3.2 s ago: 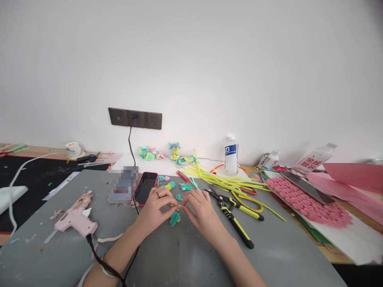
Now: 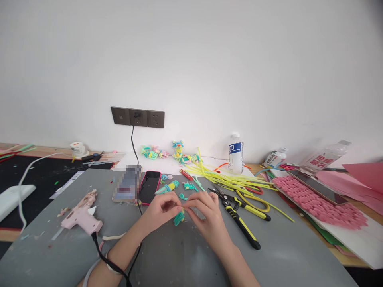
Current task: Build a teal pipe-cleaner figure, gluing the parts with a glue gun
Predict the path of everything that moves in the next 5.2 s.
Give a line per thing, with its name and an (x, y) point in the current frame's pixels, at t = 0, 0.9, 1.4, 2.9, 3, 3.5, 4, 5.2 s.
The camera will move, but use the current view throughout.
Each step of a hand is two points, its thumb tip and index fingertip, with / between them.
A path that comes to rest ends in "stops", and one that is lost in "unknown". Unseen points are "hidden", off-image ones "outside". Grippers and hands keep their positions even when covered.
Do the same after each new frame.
left hand: (183, 206)/(178, 212) (183, 203)/(178, 211) (180, 198)/(175, 206) (184, 205)/(180, 210) (183, 206)/(180, 210) (186, 209)/(181, 214) (187, 208)/(179, 214) (180, 204)/(184, 206)
right hand: (187, 203)/(185, 208) (189, 201)/(187, 209) (182, 202)/(183, 207) (184, 203)/(184, 210) (184, 204)/(185, 211) (190, 210)/(188, 215) (191, 205)/(189, 218) (182, 204)/(187, 209)

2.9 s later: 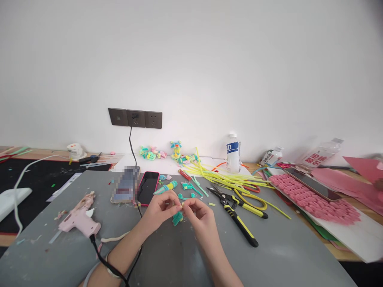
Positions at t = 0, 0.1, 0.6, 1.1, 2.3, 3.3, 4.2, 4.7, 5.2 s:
right hand: (183, 203)/(183, 210) (183, 204)/(184, 211) (189, 210)/(187, 215) (189, 204)/(187, 218) (180, 204)/(186, 209) (183, 209)/(185, 212) (189, 206)/(187, 211) (186, 206)/(186, 212) (184, 211)/(183, 212)

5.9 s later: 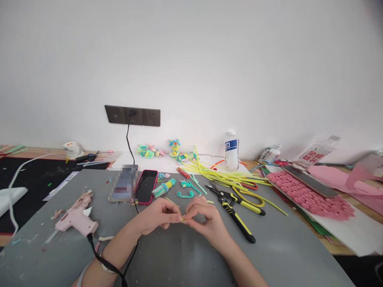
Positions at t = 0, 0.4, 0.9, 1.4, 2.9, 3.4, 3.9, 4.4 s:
short yellow pipe-cleaner piece: (184, 221) (189, 209) stops
short yellow pipe-cleaner piece: hidden hidden (208, 201) (192, 201) (180, 208) (181, 218) (178, 204) (180, 214)
left hand: (184, 218)/(178, 224) (176, 196)/(175, 205) (173, 195)/(174, 200) (177, 204)/(180, 203) (181, 207)/(177, 210) (182, 217)/(177, 221) (179, 201)/(174, 207) (183, 212)/(173, 218)
right hand: (181, 219)/(183, 223) (188, 204)/(189, 209) (211, 200)/(210, 203) (196, 200)/(195, 204) (181, 206)/(185, 211) (179, 217)/(183, 220) (180, 203)/(181, 209) (178, 214)/(182, 214)

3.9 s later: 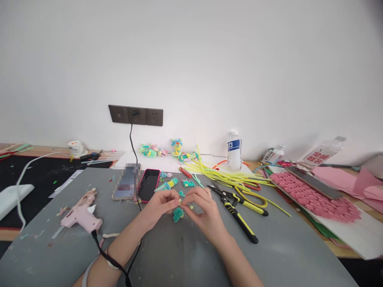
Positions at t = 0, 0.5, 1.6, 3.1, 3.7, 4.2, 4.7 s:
pink hot glue gun: (81, 214) (81, 214) (81, 214) (81, 214) (81, 214) (77, 212) (192, 186)
short yellow pipe-cleaner piece: (181, 203) (183, 213) (181, 207) (199, 206) stops
left hand: (182, 199)/(176, 206) (186, 211)/(176, 217) (183, 205)/(175, 211) (165, 183)/(168, 181) unknown
right hand: (182, 202)/(184, 207) (181, 213)/(185, 213) (182, 205)/(183, 212) (197, 188)/(197, 197) (135, 195)/(132, 196) (87, 226)/(91, 200) (189, 195)/(179, 196)

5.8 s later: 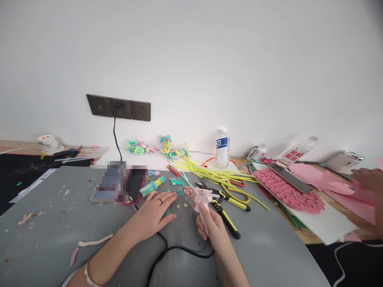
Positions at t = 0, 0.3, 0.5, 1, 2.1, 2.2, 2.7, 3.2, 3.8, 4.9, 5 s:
pink hot glue gun: (202, 200) (200, 199) (199, 199) (200, 200) (201, 202) (202, 202) (200, 197) (187, 194) (187, 195) (190, 195) (190, 195)
left hand: (174, 215)/(181, 198) (175, 215)/(181, 198) (175, 216)/(181, 199) (175, 215)/(181, 199) (175, 215)/(178, 200) (175, 215)/(179, 200) (164, 198)/(167, 199) (164, 199)/(169, 200) (164, 200)/(168, 196) (170, 202)/(172, 196) (171, 203)/(172, 197)
right hand: (201, 202)/(194, 212) (199, 202)/(192, 212) (198, 202)/(191, 211) (199, 202)/(194, 214) (200, 205)/(196, 217) (201, 206)/(197, 216) (198, 201)/(194, 211) (186, 196)/(182, 207) (185, 196)/(183, 208) (188, 196)/(186, 209) (188, 196)/(186, 209)

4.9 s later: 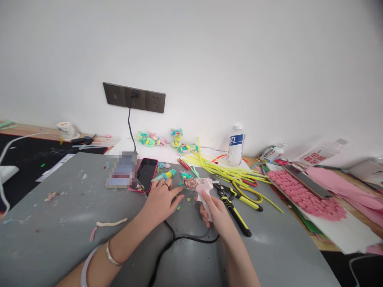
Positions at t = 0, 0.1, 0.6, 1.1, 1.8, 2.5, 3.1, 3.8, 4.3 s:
pink hot glue gun: (202, 188) (203, 188) (202, 189) (203, 188) (201, 189) (205, 186) (218, 197) (58, 215) (67, 215)
left hand: (181, 194)/(183, 189) (181, 195)/(182, 189) (182, 195)/(183, 188) (182, 195)/(182, 189) (185, 197)/(184, 189) (185, 196)/(183, 189) (177, 202)/(174, 206) unknown
right hand: (201, 189)/(196, 202) (201, 190)/(196, 201) (201, 190)/(197, 202) (202, 190)/(199, 202) (200, 190)/(199, 204) (206, 188)/(204, 200) (224, 192)/(208, 199) (81, 213)/(86, 197) (199, 203)/(197, 206)

